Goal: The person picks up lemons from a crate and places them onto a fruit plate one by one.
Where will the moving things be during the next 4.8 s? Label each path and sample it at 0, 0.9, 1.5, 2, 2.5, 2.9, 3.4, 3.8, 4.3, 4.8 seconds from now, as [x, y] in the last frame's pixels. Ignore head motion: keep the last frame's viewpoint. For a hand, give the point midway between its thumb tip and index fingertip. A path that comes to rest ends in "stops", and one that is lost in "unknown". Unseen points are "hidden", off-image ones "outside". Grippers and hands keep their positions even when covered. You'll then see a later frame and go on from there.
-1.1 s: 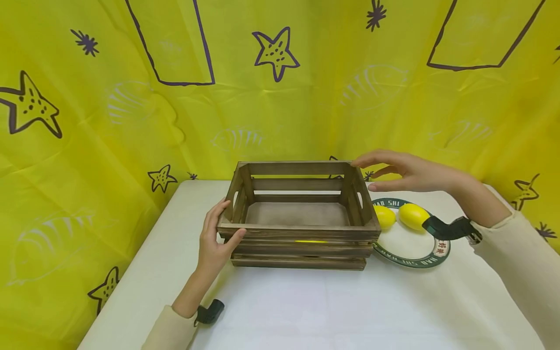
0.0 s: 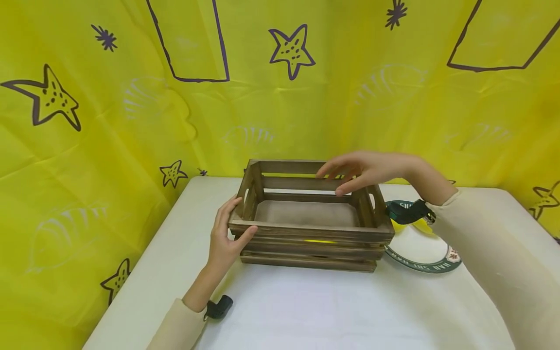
yellow lemon: [320, 242] [320, 242] [320, 242] [320, 242] [320, 242] [321, 242] [324, 242] [324, 241] [323, 235] [319, 229]
right hand: [332, 185] [310, 200] [310, 216] [318, 230] [322, 236] [324, 242] [332, 239] [330, 240] [324, 235] [320, 227]

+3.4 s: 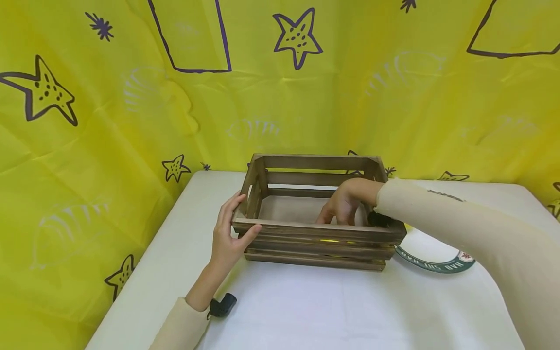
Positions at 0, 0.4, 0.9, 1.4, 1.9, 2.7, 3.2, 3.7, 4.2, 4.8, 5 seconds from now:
yellow lemon: [331, 241] [331, 240] [330, 234] [326, 228] [320, 223] [327, 197] [339, 197] [360, 192] [395, 193] [428, 209] [436, 213]
right hand: [339, 237] [337, 239] [331, 234] [327, 225] [323, 221] [326, 194] [341, 194] [366, 187] [403, 189] [436, 204] [442, 209]

